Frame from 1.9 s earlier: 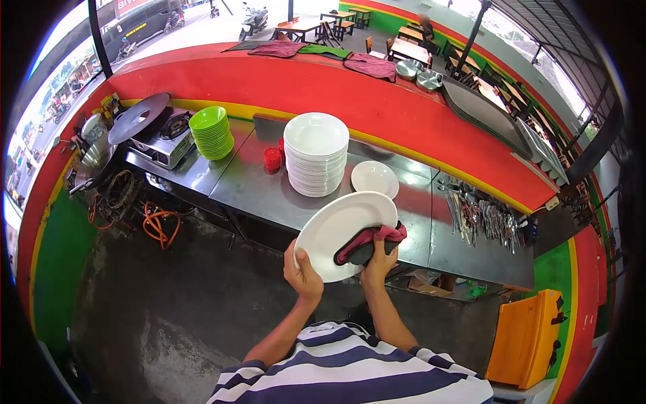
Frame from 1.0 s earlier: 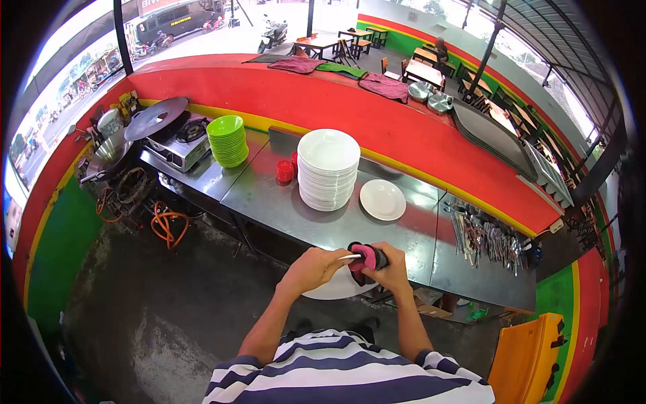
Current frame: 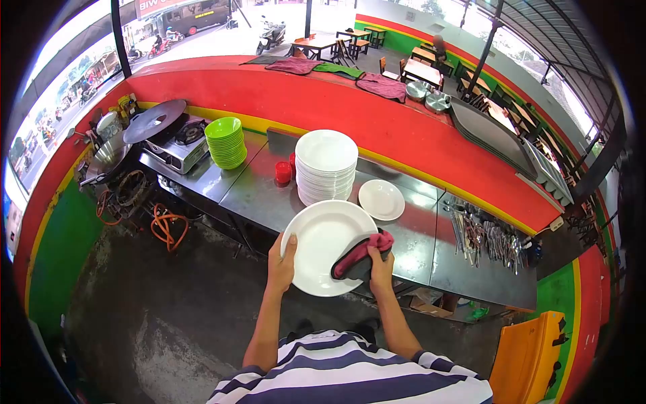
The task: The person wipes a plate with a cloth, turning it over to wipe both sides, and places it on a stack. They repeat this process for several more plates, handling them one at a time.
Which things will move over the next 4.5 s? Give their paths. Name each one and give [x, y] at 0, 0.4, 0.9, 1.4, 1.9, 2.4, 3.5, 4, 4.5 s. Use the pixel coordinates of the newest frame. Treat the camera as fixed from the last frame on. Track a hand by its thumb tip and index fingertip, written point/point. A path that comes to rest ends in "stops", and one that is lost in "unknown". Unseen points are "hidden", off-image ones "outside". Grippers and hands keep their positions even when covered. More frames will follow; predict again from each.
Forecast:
white plate: [329, 247] [331, 265] [340, 265] [358, 256] [388, 230] [430, 239] [429, 218] [434, 220] [438, 223]
pink and black cloth: [361, 257] [383, 259] [392, 257] [398, 244] [426, 224] [430, 219] [428, 197] [435, 204] [440, 206]
left hand: [294, 237]/[299, 235] [297, 252]/[304, 246] [292, 236]/[310, 242] [304, 243]/[311, 239] [346, 225]/[346, 244] [417, 222]/[411, 233] [413, 210]/[409, 222] [416, 217]/[411, 228] [420, 219]/[414, 232]
right hand: [370, 245]/[371, 239] [398, 258]/[391, 246] [409, 258]/[399, 248] [415, 244]/[409, 234] [431, 221]/[425, 215] [433, 229]/[437, 206] [426, 207]/[432, 190] [434, 208]/[436, 200] [438, 212]/[440, 201]

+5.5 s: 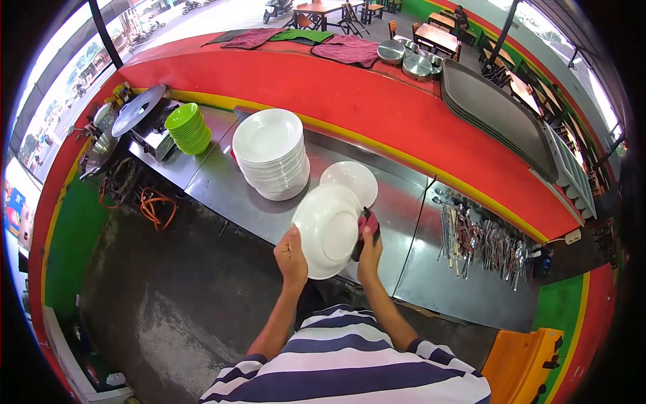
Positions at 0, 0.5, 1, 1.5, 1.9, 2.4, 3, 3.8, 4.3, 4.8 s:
white plate: [327, 230] [302, 195] [265, 148] [263, 150] [265, 149] [267, 135] stops
white plate: [350, 183] [350, 183] [350, 183] [350, 183] [350, 183] [350, 183] [350, 183] [347, 190] [342, 202] [342, 200]
pink and black cloth: [366, 231] [321, 177] [310, 129] [302, 139] [300, 149] [317, 196] [358, 219] [364, 225] stops
left hand: [292, 231]/[304, 231] [271, 186]/[273, 205] [203, 124]/[221, 124] [223, 136]/[226, 114] [231, 147]/[233, 129] [240, 144]/[239, 135] [326, 181]/[319, 175] [336, 203]/[319, 194] [328, 220]/[319, 222] [333, 220]/[326, 213]
right hand: [368, 226]/[369, 217] [310, 185]/[331, 168] [318, 124]/[320, 116] [304, 135]/[304, 129] [304, 143]/[307, 140] [333, 187]/[333, 184] [371, 203]/[370, 202] [373, 206]/[370, 206] stops

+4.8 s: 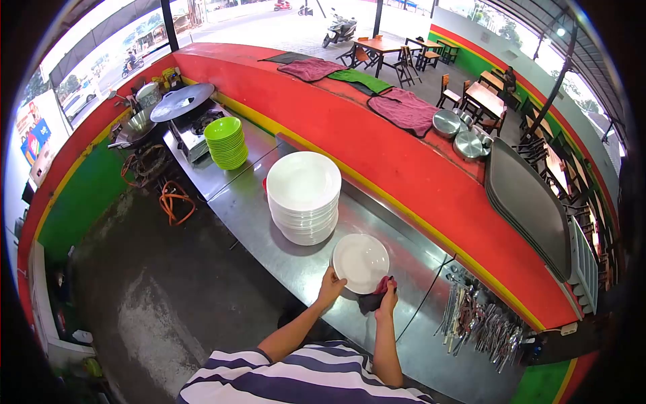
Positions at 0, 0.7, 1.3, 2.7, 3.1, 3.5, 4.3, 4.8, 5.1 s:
white plate: [360, 263] [389, 271] [407, 273] [405, 288] [405, 321] [427, 273] [415, 314] [420, 295] [413, 302]
pink and black cloth: [374, 296] [370, 276] [416, 264] [421, 281] [412, 305] [422, 283] [425, 312] [431, 316] [466, 332]
left hand: [346, 280]/[342, 272] [358, 262]/[360, 267] [378, 265]/[379, 265] [383, 259]/[384, 263] [411, 291]/[405, 290] [397, 267]/[399, 263] [406, 293]/[406, 287] [390, 271]/[391, 275] [383, 272]/[387, 274]
right hand: [390, 280]/[388, 278] [356, 285]/[371, 267] [405, 272]/[424, 260] [424, 290]/[428, 282] [412, 308]/[426, 279] [427, 286]/[430, 282] [429, 315]/[446, 287] [441, 321]/[455, 308] [477, 343]/[485, 330]

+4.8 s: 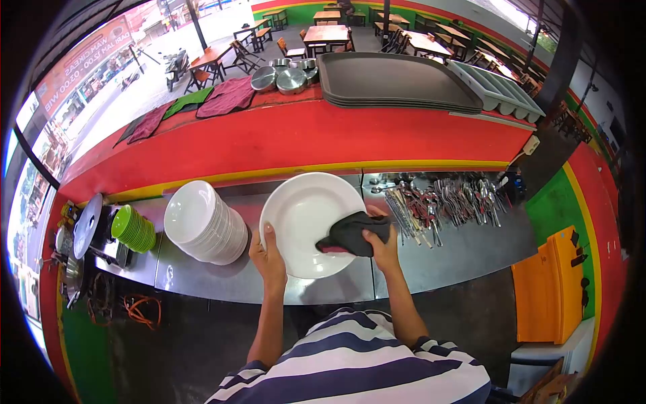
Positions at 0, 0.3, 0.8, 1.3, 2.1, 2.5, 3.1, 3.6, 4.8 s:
white plate: [313, 224] [317, 234] [334, 262] [314, 252] [310, 231] [299, 213] [267, 248] [201, 237] [190, 211]
pink and black cloth: [353, 233] [401, 221] [380, 229] [346, 237] [344, 213] [302, 230] [297, 221] [226, 201] [261, 239]
left hand: [267, 225]/[276, 228] [271, 230]/[280, 230] [272, 255]/[284, 241] [285, 262]/[284, 276] [271, 234]/[282, 252] [267, 224]/[285, 228] [215, 261]/[224, 257] [166, 256]/[162, 244] [164, 221]/[156, 213]
right hand: [366, 231]/[371, 210] [419, 222]/[420, 205] [394, 226]/[382, 220] [350, 225]/[346, 216] [346, 209]/[344, 196] [290, 241]/[293, 215] [304, 200]/[289, 203] [229, 189]/[218, 187] [276, 222]/[271, 219]

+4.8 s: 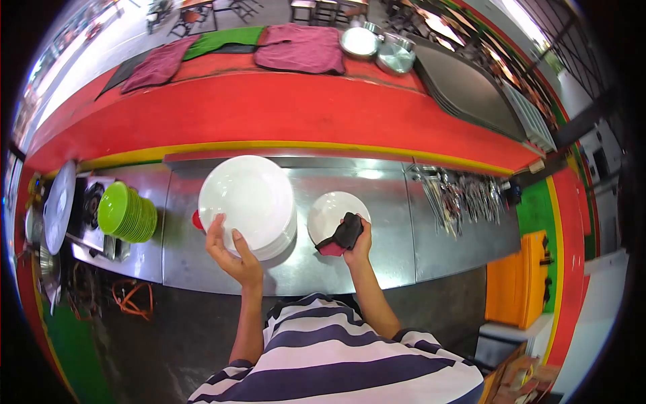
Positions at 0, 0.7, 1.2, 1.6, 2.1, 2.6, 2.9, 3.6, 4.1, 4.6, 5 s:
white plate: [336, 217] [329, 223] [359, 221] [382, 216] [396, 207] [384, 210] [390, 235] [399, 195] [401, 239] [385, 209] [392, 243]
pink and black cloth: [341, 235] [360, 268] [412, 220] [424, 210] [431, 215] [426, 212] [442, 206] [435, 218] [455, 216] [457, 216] [482, 232]
left hand: [234, 233]/[216, 221] [320, 231]/[309, 221] [372, 222]/[370, 221] [409, 228]/[404, 226] [428, 215]/[419, 212] [422, 220]/[409, 216] [431, 221]/[420, 220] [439, 239]/[430, 222] [451, 229]/[448, 219] [423, 234]/[417, 223] [396, 248]/[394, 240]
right hand: [363, 218]/[352, 213] [367, 249]/[361, 248] [419, 213]/[417, 203] [412, 215]/[424, 192] [417, 229]/[431, 201] [421, 217]/[432, 195] [431, 219]/[445, 195] [438, 206]/[435, 200] [451, 225]/[462, 201] [462, 206]/[451, 197] [492, 230]/[478, 217]

